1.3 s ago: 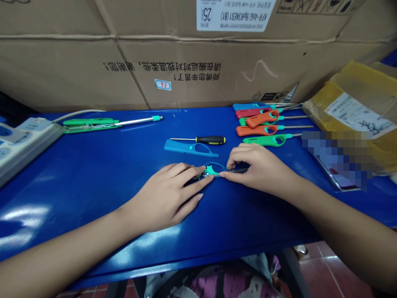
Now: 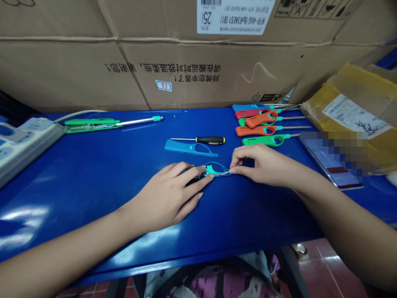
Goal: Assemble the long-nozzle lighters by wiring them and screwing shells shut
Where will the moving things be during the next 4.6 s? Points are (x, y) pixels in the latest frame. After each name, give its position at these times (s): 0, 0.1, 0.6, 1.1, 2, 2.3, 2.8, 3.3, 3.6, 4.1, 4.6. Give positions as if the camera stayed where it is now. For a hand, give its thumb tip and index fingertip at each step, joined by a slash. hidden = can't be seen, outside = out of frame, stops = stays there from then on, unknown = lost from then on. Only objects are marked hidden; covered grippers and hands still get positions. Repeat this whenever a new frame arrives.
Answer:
blue long-nozzle lighter body: (213, 171) (213, 171) (213, 171) (206, 172) (206, 172) (206, 172) (208, 174) (208, 175) (208, 175) (208, 176) (204, 176)
blue lighter shell half: (190, 147) (190, 147) (190, 147) (196, 150) (199, 152) (200, 154) (204, 170) (204, 170) (204, 172) (206, 177) (202, 169)
left hand: (200, 194)/(214, 178) (200, 194)/(214, 178) (200, 195)/(215, 179) (182, 162)/(191, 152) (177, 162)/(183, 150) (178, 164)/(184, 151) (186, 184)/(196, 167) (187, 183)/(196, 169) (188, 184)/(197, 172) (194, 187)/(200, 176) (201, 175)/(204, 171)
right hand: (230, 169)/(234, 173) (231, 170)/(233, 173) (227, 171)/(227, 173) (227, 158)/(228, 161) (221, 156)/(217, 151) (221, 156)/(219, 150) (232, 176)/(235, 173) (231, 176)/(234, 176) (229, 176)/(235, 178) (221, 179)/(220, 172) (214, 185)/(208, 169)

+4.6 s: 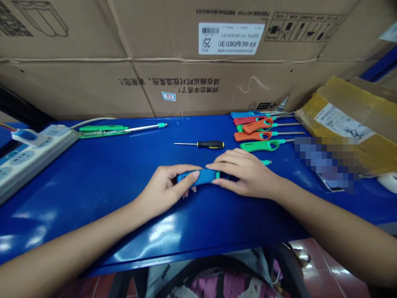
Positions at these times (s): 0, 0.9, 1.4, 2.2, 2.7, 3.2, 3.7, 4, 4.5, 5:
blue long-nozzle lighter body: (205, 176) (200, 159) (193, 156) (200, 165) (198, 166) (201, 174) (204, 176) (202, 175) (206, 176) (209, 182)
blue lighter shell half: (203, 171) (197, 157) (189, 155) (197, 164) (195, 165) (199, 176) hidden hidden hidden hidden
black and yellow screwdriver: (205, 145) (205, 145) (205, 145) (205, 145) (205, 145) (205, 145) (205, 145) (205, 145) (203, 132) (206, 129)
left hand: (202, 175)/(205, 172) (185, 162)/(186, 162) (178, 154)/(180, 159) (188, 167)/(191, 162) (187, 165)/(189, 164) (197, 180)/(201, 171) (198, 182)/(205, 166) (195, 185)/(199, 166) (195, 183)/(199, 169) (198, 194)/(205, 175)
right hand: (214, 185)/(208, 170) (227, 165)/(221, 146) (239, 149)/(231, 146) (223, 166)/(226, 167) (219, 168)/(225, 174) (213, 180)/(205, 171) (217, 166)/(210, 153) (210, 156)/(205, 141) (204, 137)/(206, 136) (210, 130)/(209, 135)

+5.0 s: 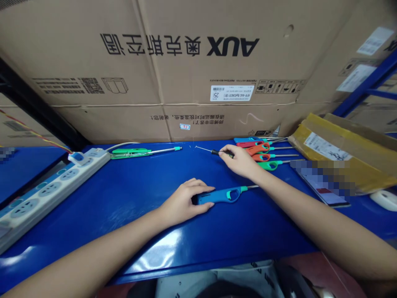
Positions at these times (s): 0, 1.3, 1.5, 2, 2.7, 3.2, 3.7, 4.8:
black and yellow screwdriver: (216, 152) (235, 167) (234, 167) (235, 167) (236, 167) (236, 167) (238, 169) (244, 165)
tiny metal screw: (196, 147) (206, 179) (206, 180) (206, 180) (207, 180) (208, 182) (209, 183) (212, 190)
left hand: (213, 205)/(218, 190) (207, 184)/(207, 182) (207, 185)/(208, 184) (210, 183)/(210, 184) (209, 182)/(210, 184) (210, 184)/(210, 185) (208, 187)/(211, 187) (211, 211)/(215, 196)
right hand: (220, 153)/(219, 156) (241, 150)/(237, 162) (241, 150)/(236, 162) (241, 151)/(238, 161) (241, 152)/(240, 160) (242, 151)/(241, 162) (243, 153)/(240, 166) (247, 152)/(244, 156)

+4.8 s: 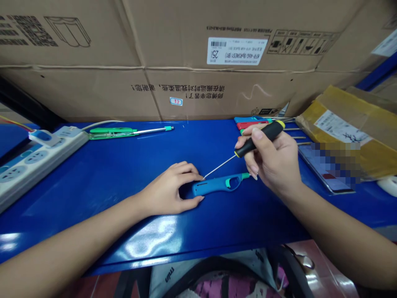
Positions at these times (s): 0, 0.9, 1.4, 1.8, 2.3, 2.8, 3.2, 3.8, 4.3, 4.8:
black and yellow screwdriver: (246, 147) (240, 174) (238, 174) (238, 174) (242, 169) (249, 164) (245, 168) (244, 169) (243, 173) (239, 176)
tiny metal screw: (203, 178) (204, 194) (204, 193) (204, 193) (204, 192) (205, 187) (206, 188) (206, 189) (206, 189) (203, 195)
left hand: (203, 199)/(208, 183) (212, 209)/(214, 187) (212, 209)/(214, 188) (212, 209)/(214, 187) (212, 207)/(214, 181) (208, 191)/(210, 191) (208, 191)/(209, 193) (208, 191)/(209, 194) (209, 193)/(209, 192) (210, 206)/(215, 187)
right hand: (253, 129)/(247, 135) (226, 175)/(230, 173) (225, 177)/(228, 175) (224, 179)/(227, 175) (235, 166)/(236, 169) (252, 152)/(250, 158) (245, 159)/(244, 164) (239, 166)/(239, 169) (231, 174)/(236, 174) (223, 181)/(229, 177)

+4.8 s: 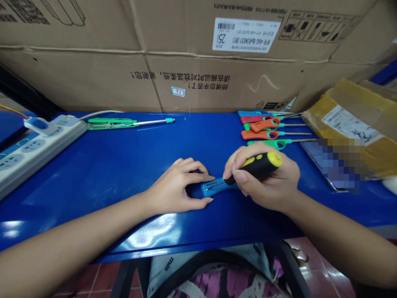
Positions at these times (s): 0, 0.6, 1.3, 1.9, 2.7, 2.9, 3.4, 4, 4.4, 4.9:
black and yellow screwdriver: (246, 170) (245, 169) (245, 169) (244, 168) (237, 161) (236, 161) (234, 162) (234, 166) (238, 166) (229, 174)
right hand: (228, 175)/(234, 171) (226, 174)/(233, 170) (229, 173)/(234, 170) (226, 174)/(234, 169) (236, 171)/(238, 130) (237, 171)/(237, 131) (241, 167)/(235, 130) (242, 175)/(234, 135) (236, 178)/(235, 142) (243, 183)/(213, 151)

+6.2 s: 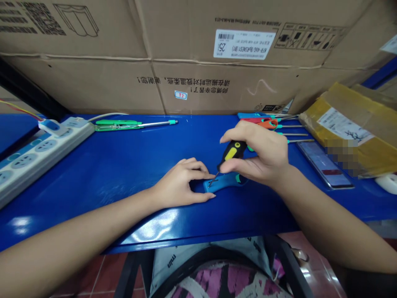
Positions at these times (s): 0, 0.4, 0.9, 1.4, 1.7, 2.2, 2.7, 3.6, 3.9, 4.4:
blue long-nozzle lighter body: (225, 180) (224, 181) (223, 182) (224, 181) (224, 181) (221, 183) (221, 182) (220, 182) (223, 181) (215, 184)
black and yellow screwdriver: (230, 157) (226, 159) (226, 163) (225, 163) (226, 162) (222, 161) (222, 160) (220, 164) (220, 164) (224, 162)
right hand: (226, 161)/(219, 145) (231, 164)/(207, 143) (217, 167)/(208, 148) (225, 173)/(204, 147) (224, 171)/(206, 147) (218, 172)/(202, 144) (215, 169)/(207, 152) (219, 174)/(203, 151) (224, 169)/(203, 152) (219, 178)/(207, 151)

